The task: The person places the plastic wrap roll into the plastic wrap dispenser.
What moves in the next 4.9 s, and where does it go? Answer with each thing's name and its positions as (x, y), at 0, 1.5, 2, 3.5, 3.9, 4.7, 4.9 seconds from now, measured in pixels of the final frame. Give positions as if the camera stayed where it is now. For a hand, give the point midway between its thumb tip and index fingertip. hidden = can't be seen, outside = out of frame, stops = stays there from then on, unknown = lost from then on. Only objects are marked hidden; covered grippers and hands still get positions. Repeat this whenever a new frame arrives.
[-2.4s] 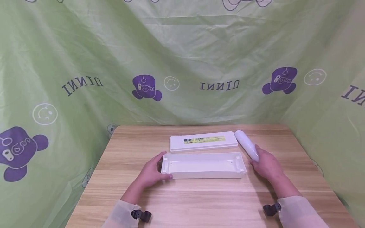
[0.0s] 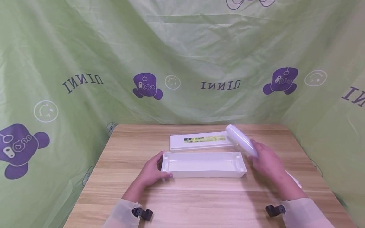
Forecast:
white plastic wrap roll: (259, 156) (249, 154) (246, 154) (237, 154) (233, 154) (225, 156) (224, 156)
right hand: (252, 148) (241, 149) (238, 149) (228, 151) (224, 152) (216, 155) (215, 156)

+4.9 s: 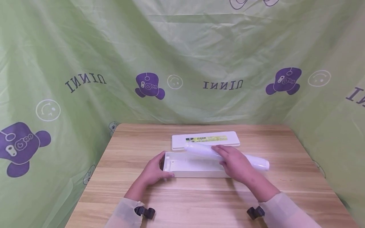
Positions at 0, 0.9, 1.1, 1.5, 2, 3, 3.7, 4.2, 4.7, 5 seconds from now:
white plastic wrap roll: (226, 156) (219, 158) (217, 158) (215, 159) (213, 159) (208, 160) (208, 161) stops
right hand: (217, 156) (210, 158) (209, 159) (206, 161) (204, 161) (200, 162) (200, 162) stops

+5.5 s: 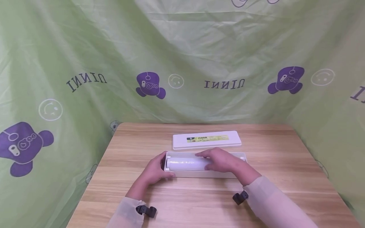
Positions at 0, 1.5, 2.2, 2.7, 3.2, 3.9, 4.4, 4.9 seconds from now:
right hand: (201, 163) (207, 162) (211, 163) (215, 164) (219, 164) (226, 164) (230, 164) (233, 163)

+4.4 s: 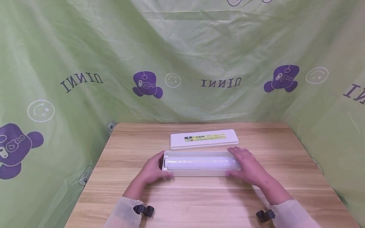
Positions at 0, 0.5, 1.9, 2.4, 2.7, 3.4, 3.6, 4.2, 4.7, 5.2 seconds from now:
left hand: (170, 164) (170, 164) (169, 163) (168, 160) (167, 156) (164, 146) (164, 145) stops
right hand: (228, 162) (231, 162) (239, 161) stops

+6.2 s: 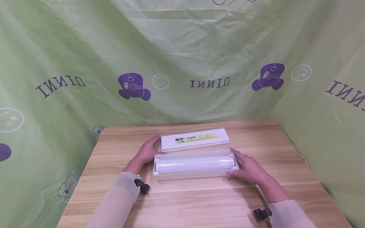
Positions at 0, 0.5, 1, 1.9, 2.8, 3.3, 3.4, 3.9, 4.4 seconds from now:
right hand: (230, 161) (230, 161) (230, 161) (230, 161) (230, 162) (230, 161) (230, 161) (231, 159) (229, 147)

